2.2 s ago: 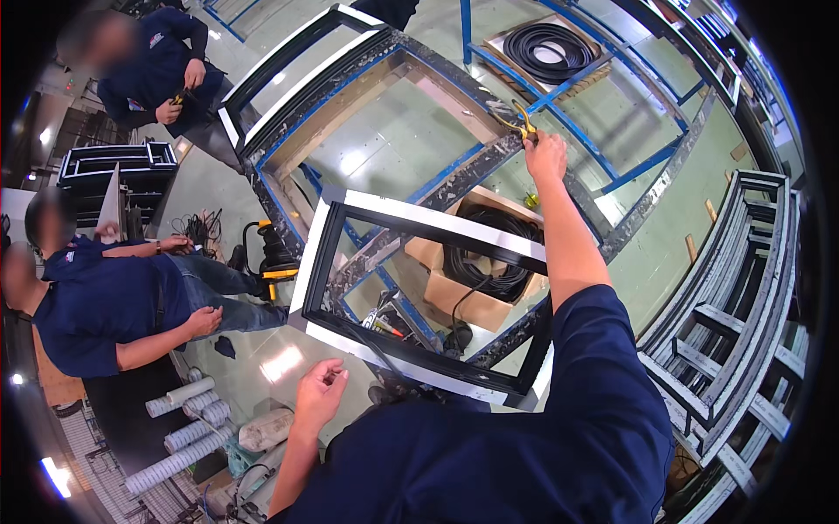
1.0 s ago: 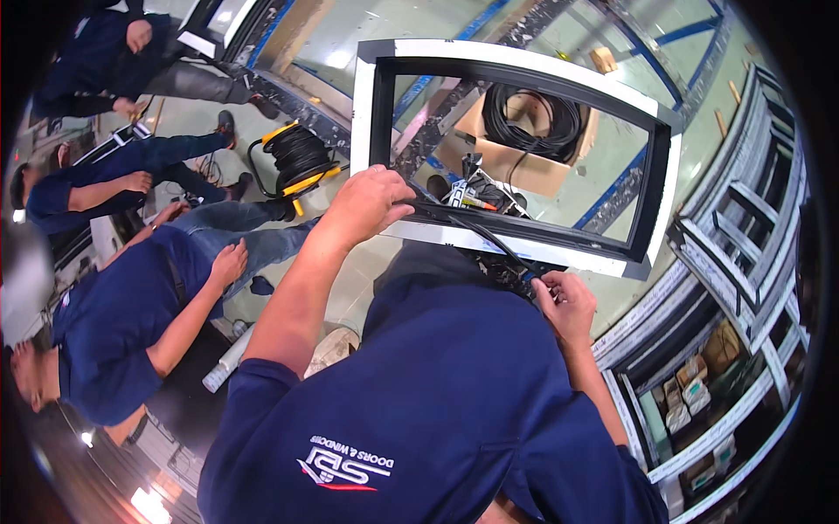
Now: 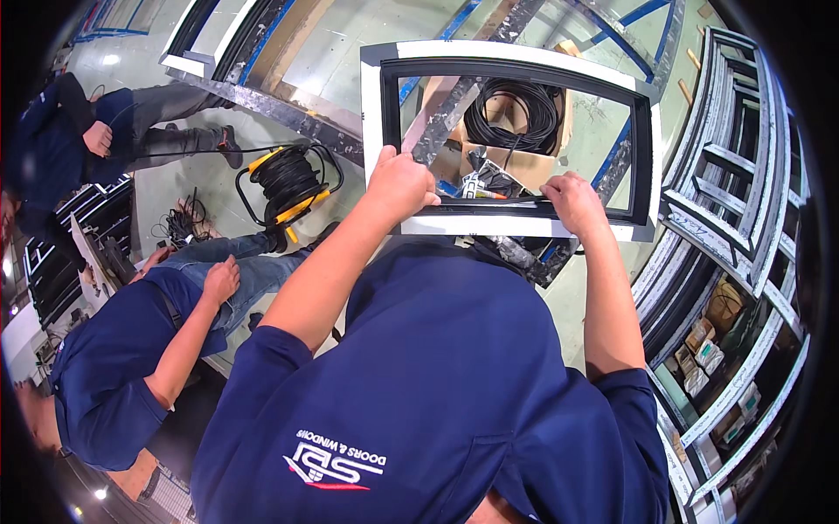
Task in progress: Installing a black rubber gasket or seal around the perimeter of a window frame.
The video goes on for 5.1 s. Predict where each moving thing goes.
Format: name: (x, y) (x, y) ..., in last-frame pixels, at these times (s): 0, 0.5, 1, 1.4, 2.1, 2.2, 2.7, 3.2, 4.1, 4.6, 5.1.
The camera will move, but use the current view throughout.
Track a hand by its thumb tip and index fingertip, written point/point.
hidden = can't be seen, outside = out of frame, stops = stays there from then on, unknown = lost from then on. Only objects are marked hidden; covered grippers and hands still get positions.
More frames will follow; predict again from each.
black rubber gasket strip: (496, 202) (503, 208) (504, 206) (508, 210) (510, 206) (512, 207) (511, 204) (518, 204) (545, 211) (563, 210) (550, 203)
left hand: (436, 204)/(426, 198) (433, 203)/(422, 196) (428, 204)/(420, 196) (438, 208)/(431, 198) (466, 206)/(457, 199) (466, 208)/(457, 201) (478, 207)/(465, 201) (499, 208)/(491, 203) (517, 207)/(502, 206) (516, 208)/(503, 203) (520, 205)/(500, 196)
right hand: (545, 187)/(549, 188) (455, 207)/(457, 199) (451, 203)/(456, 197) (466, 204)/(471, 197) (493, 201)/(493, 197) (492, 204)/(493, 200) (505, 204)/(506, 200) (529, 209)/(525, 202) (571, 250)/(590, 242) (611, 220)/(614, 212) (580, 205)/(583, 198)

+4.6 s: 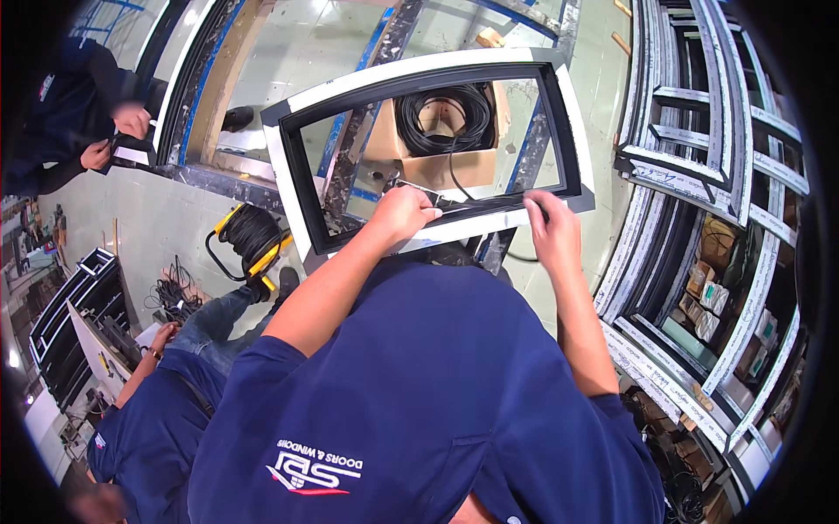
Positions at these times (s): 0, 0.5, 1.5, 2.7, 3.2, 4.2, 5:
black rubber gasket strip: (482, 206) (473, 200) (482, 198) (485, 197) (478, 200) (512, 198) (551, 190)
left hand: (439, 216)/(428, 214) (444, 211)/(425, 208) (463, 207)/(454, 201) (468, 208)/(446, 201) (469, 209)/(453, 201) (480, 206)/(465, 197) (488, 204)/(482, 194)
right hand: (534, 201)/(536, 192) (506, 194)/(510, 186) (494, 190)/(495, 191) (485, 196)/(489, 187) (488, 196)/(485, 190) (525, 188)/(530, 205) (629, 175)/(626, 166)

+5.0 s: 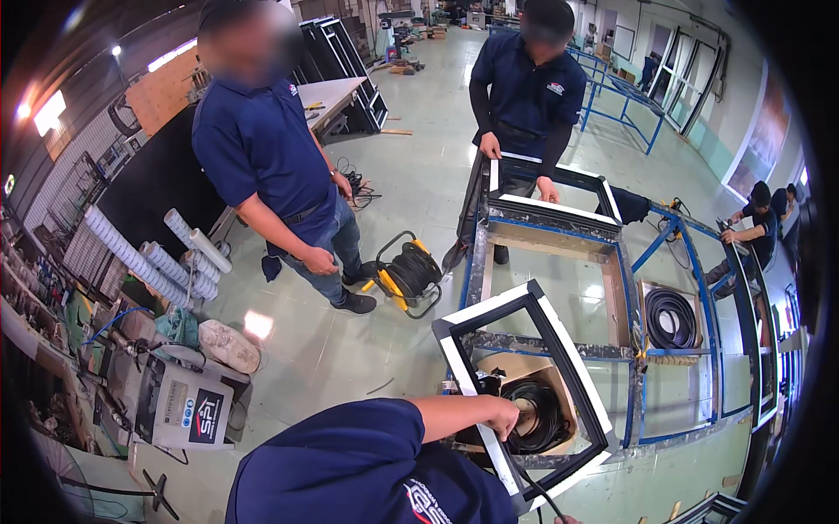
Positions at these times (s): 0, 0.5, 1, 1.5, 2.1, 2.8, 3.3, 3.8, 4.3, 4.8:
black rubber gasket strip: (524, 477) (511, 492) (517, 481) (518, 475) (508, 460) (510, 462) (510, 467) (511, 464) (503, 447) (498, 445)
left hand: (499, 441)/(504, 437) (497, 453)/(500, 449) (507, 448)/(504, 445) (507, 451)/(503, 446) (508, 452)/(503, 449) (509, 460)/(502, 449) (509, 464)/(500, 449) (509, 456)/(499, 443) (497, 438)/(493, 429) (501, 364)/(501, 355)
right hand: (559, 518)/(563, 516) outside (548, 509)/(551, 510) (529, 501)/(540, 494) (511, 468)/(514, 466) (516, 469)/(515, 468) (515, 473)/(517, 474) (515, 473)/(519, 472) (510, 457)/(514, 454) (497, 439)/(499, 437)

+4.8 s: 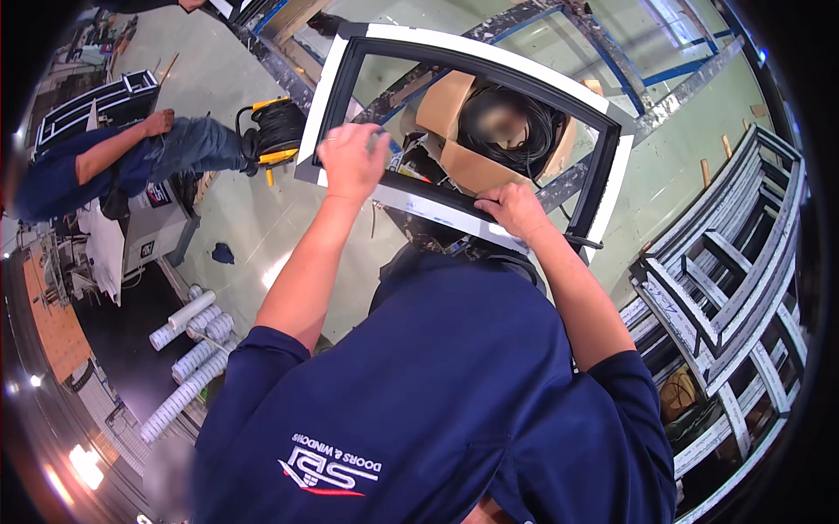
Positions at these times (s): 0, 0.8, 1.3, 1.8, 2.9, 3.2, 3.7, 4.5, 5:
white and black window frame: (465, 141) (423, 141) (417, 141) (429, 142) (471, 141) (474, 142) (486, 147) (483, 144) (491, 144)
black rubber gasket strip: (488, 210) (445, 191) (419, 184) (503, 210) (543, 228) (556, 232) (563, 236) (559, 239) (567, 239)
left hand: (388, 138)/(378, 130) (282, 160)/(279, 156) (284, 166)/(294, 162) (283, 164)/(295, 161) (353, 138)/(335, 132) (522, 217)/(526, 205) (544, 230)/(543, 225) (556, 235)/(551, 233) (552, 234)/(552, 233)
right hand: (479, 208)/(481, 201) (426, 180)/(434, 170) (383, 165)/(391, 160) (499, 206)/(505, 201) (597, 212)/(609, 202) (594, 257)/(605, 240) (591, 242)/(593, 242) (579, 241)/(576, 238) (585, 255)/(589, 246)

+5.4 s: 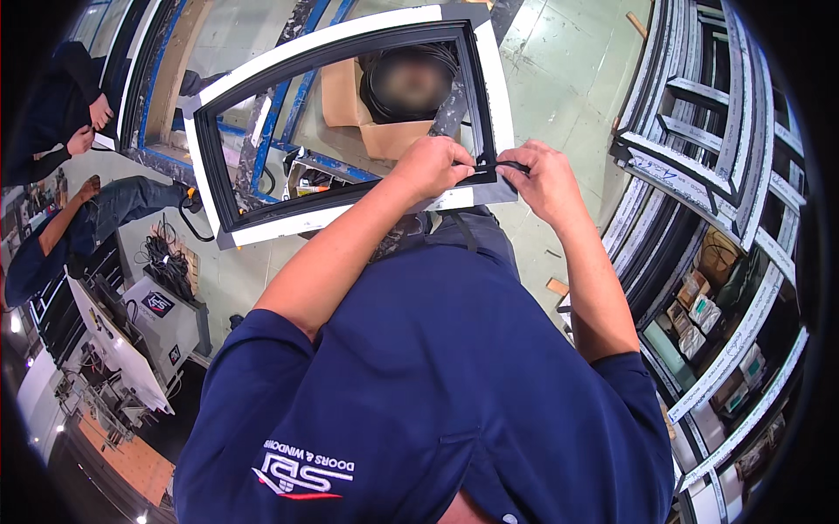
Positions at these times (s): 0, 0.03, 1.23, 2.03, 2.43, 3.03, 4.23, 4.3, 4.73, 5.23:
white and black window frame: (349, 124) (349, 124) (329, 119) (322, 134) (323, 133) (320, 127) stops
black rubber gasket strip: (485, 166) (486, 167) (498, 168) (476, 165) (471, 169) (446, 171) stops
left hand: (470, 173)/(467, 168) (470, 173)/(467, 168) (480, 176)/(479, 169) (464, 171)/(455, 159) (265, 173)/(239, 167) (415, 181)/(411, 173) (421, 183)/(412, 171) (424, 183)/(412, 172) (442, 183)/(408, 171) (422, 187)/(388, 176)
right hand: (505, 173)/(505, 162) (503, 173)/(503, 161) (516, 176)/(521, 164) (493, 176)/(490, 166) (469, 166)/(471, 160) (459, 172)/(461, 159) stops

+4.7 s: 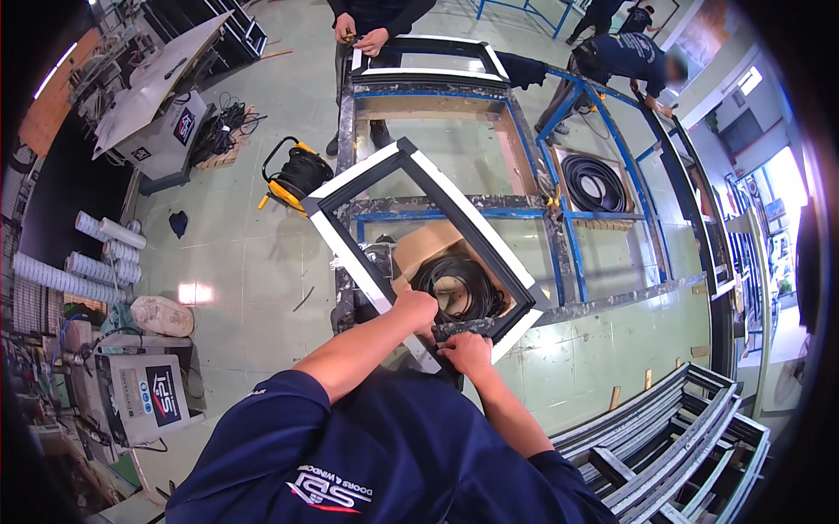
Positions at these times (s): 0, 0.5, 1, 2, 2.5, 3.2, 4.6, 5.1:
white and black window frame: (422, 252) (425, 253) (426, 253) (423, 271) stops
black rubber gasket strip: (434, 346) (432, 344) (433, 342) (453, 370) (452, 372) (454, 372) (460, 363) (460, 363)
left hand: (428, 348)/(421, 324) (419, 338)/(410, 313) (421, 336)/(411, 318) (434, 365)/(438, 359) (432, 366)/(439, 360) (431, 367)/(441, 361) (322, 393)/(320, 386) (334, 411)/(331, 402)
right hand: (438, 353)/(446, 349) (438, 354)/(445, 351) (438, 355)/(442, 349) (473, 380)/(482, 376) (469, 383)/(481, 377) (471, 389)/(487, 377) (486, 400)/(490, 397) (469, 448)/(473, 447)

